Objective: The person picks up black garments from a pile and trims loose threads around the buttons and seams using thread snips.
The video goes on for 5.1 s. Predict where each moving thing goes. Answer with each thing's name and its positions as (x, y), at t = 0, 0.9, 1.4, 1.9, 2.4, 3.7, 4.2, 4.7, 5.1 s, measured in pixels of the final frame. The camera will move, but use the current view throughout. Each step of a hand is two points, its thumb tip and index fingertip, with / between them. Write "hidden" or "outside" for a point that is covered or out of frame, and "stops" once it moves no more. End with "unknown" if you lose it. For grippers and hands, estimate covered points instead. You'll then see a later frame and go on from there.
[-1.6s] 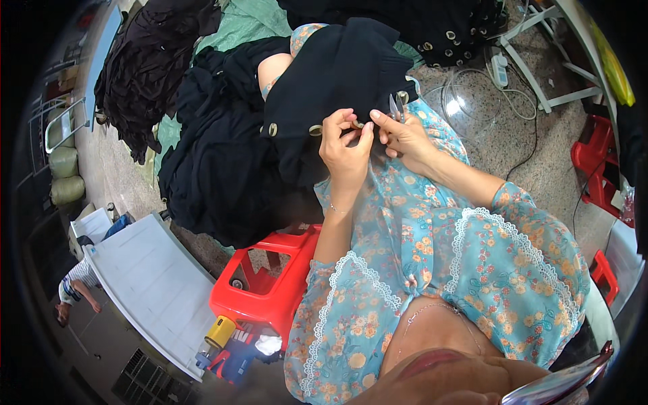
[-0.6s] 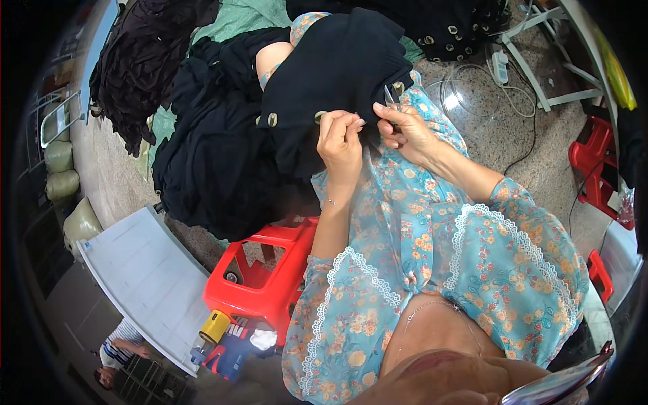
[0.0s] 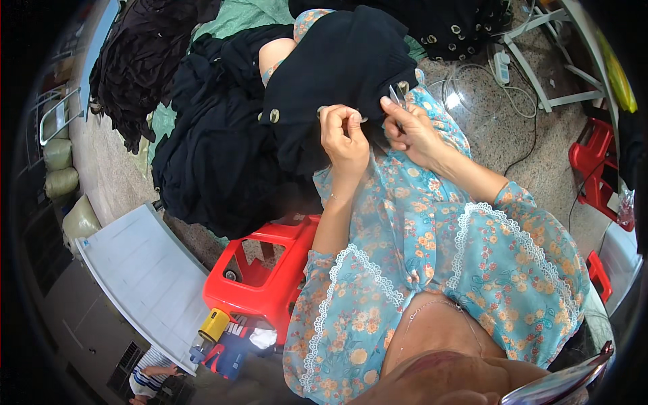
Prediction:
metal thread snips: (398, 99) (369, 119) (427, 90) (427, 94) (426, 95) (427, 95) (401, 116) (400, 109) (413, 90)
left hand: (354, 112)/(354, 115) (351, 116)/(352, 118) (414, 107)/(411, 88) (400, 115)/(393, 105) (394, 116)/(392, 111) (384, 103)/(383, 104) (382, 100)/(381, 102) (385, 105)/(384, 109) (347, 142)/(345, 155)
right hand: (388, 97)/(388, 120) (376, 115)/(378, 142) (427, 89)/(427, 105) (412, 100)/(415, 113) (411, 101)/(412, 108) (411, 95)/(410, 106) (408, 111)/(399, 137) (410, 103)/(403, 124) (401, 101)/(415, 77)

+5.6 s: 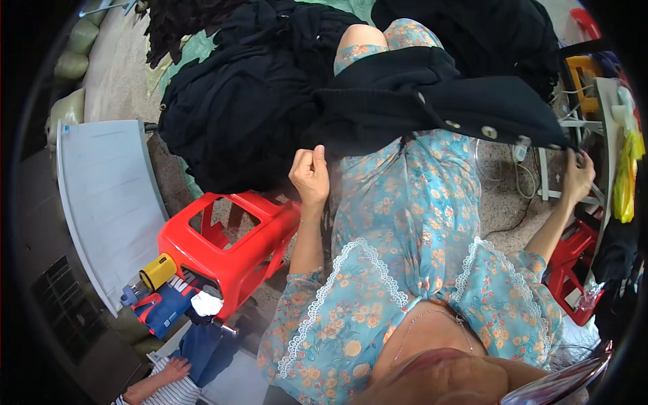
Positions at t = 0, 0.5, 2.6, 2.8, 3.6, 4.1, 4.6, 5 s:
metal thread snips: (580, 159) (414, 100) (481, 139) (487, 119) hidden hidden hidden (395, 118)
black buttoned cardigan: (405, 101) (388, 93) (471, 8) stops
black buttoned cardigan: hidden hidden hidden hidden (328, 46) (342, 47) (313, 53) (262, 123)
left hand: (321, 146)/(319, 161) (326, 115)/(320, 97) (292, 105)/(285, 96) (290, 158)/(286, 155) (338, 78)/(328, 69) (338, 47)/(336, 34) (311, 71)/(305, 71) (241, 167)/(217, 186)
right hand: (571, 147)/(580, 149) (407, 113)/(414, 92) (478, 140)/(479, 135) (481, 115)/(481, 114) (464, 126)/(461, 129) (457, 144)/(453, 149) (447, 129)/(447, 129) (354, 125)/(372, 71)

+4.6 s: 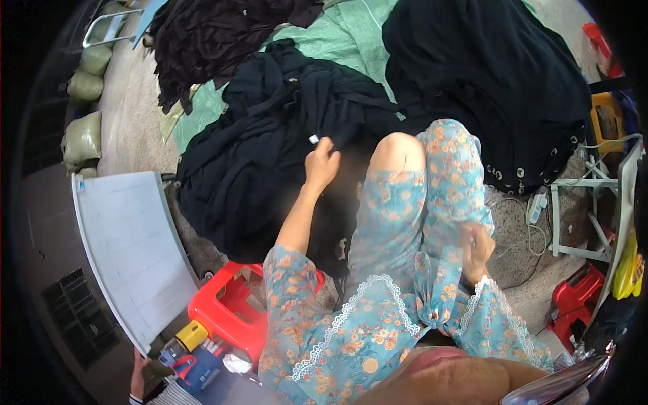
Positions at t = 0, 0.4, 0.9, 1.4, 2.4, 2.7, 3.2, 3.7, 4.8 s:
metal thread snips: hidden (420, 254) hidden hidden (440, 210) (432, 204) (630, 160) hidden (476, 324)
black buttoned cardigan: (339, 127) (304, 269) (402, 268) (399, 239) (410, 249) (404, 247) (385, 304) (363, 263) (364, 356)
left hand: (338, 147)/(332, 148) (288, 303)/(268, 316) (378, 254)/(376, 234) (294, 218)/(290, 216) (351, 230)/(344, 215) (379, 240)/(384, 225) (167, 245)/(183, 246) (140, 253)/(140, 234) outside
right hand: (466, 228)/(466, 228) (383, 253)/(405, 216) (442, 306)/(442, 300) (588, 236)/(593, 207) (434, 223)/(440, 180) (424, 217)/(431, 189) unknown

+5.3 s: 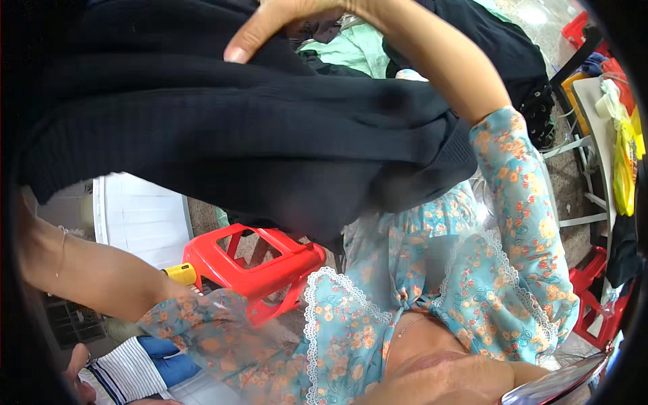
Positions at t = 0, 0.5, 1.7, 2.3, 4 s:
black buttoned cardigan: (294, 137) (348, 108) (382, 137) (383, 135) (384, 142)

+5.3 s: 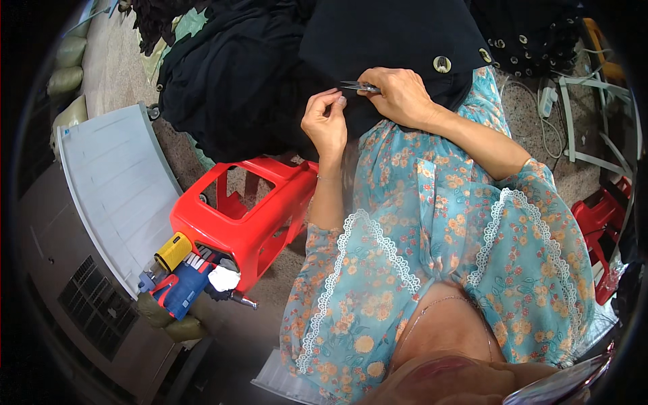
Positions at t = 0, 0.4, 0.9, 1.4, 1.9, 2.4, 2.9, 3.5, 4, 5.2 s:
metal thread snips: (362, 87) (365, 90) (347, 111) (344, 102) (380, 111) (435, 77) (416, 78) (413, 78) (411, 78) (408, 75)
left hand: (340, 98)/(339, 93) (329, 94)/(332, 96) (320, 104)/(325, 105) (325, 107)/(330, 106) (323, 99)/(320, 92) (388, 84)/(383, 70) (379, 92)/(376, 78) (382, 95)/(373, 83) (377, 92)/(371, 84) (375, 90)/(371, 84)
right hand: (369, 91)/(364, 83) (360, 98)/(362, 94) (350, 102)/(354, 132) (349, 97)/(354, 122) (385, 103)/(387, 137) (445, 63)/(421, 83) (424, 67)/(407, 89) (419, 68)/(404, 91) (418, 68)/(404, 93) (415, 64)/(403, 89)

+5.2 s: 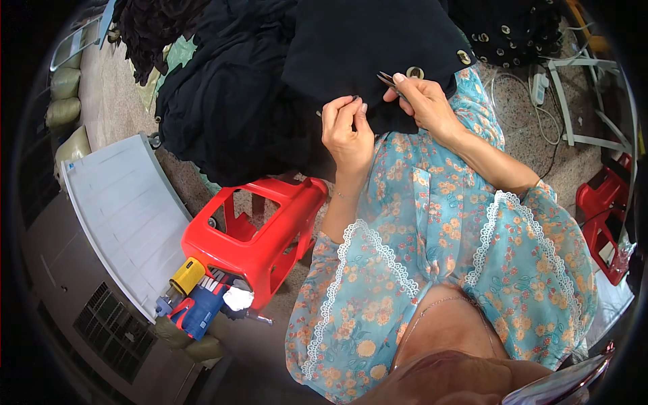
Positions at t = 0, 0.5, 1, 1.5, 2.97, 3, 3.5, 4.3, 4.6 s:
metal thread snips: (393, 86) (374, 108) (370, 107) (463, 85) (403, 90) (402, 91) (394, 93) (482, 87) (470, 84)
black buttoned cardigan: (366, 57) (366, 54) (369, 53) (378, 39) (370, 38) (371, 38) (371, 35) (380, 23) (374, 26)
left hand: (363, 106)/(358, 100) (349, 101)/(349, 104) (351, 105)/(351, 106) (357, 83)/(351, 73) (380, 78)/(380, 83) (379, 78)/(380, 83) (377, 80)/(377, 85) (442, 64)/(443, 47) (448, 60)/(446, 57)
right hand: (398, 75)/(390, 101) (379, 99)/(378, 127) (373, 101)/(374, 126) (465, 76)/(447, 93) (415, 86)/(406, 111) (412, 87)/(405, 112) (400, 86)/(395, 110) (492, 76)/(469, 82) (483, 73)/(455, 83)

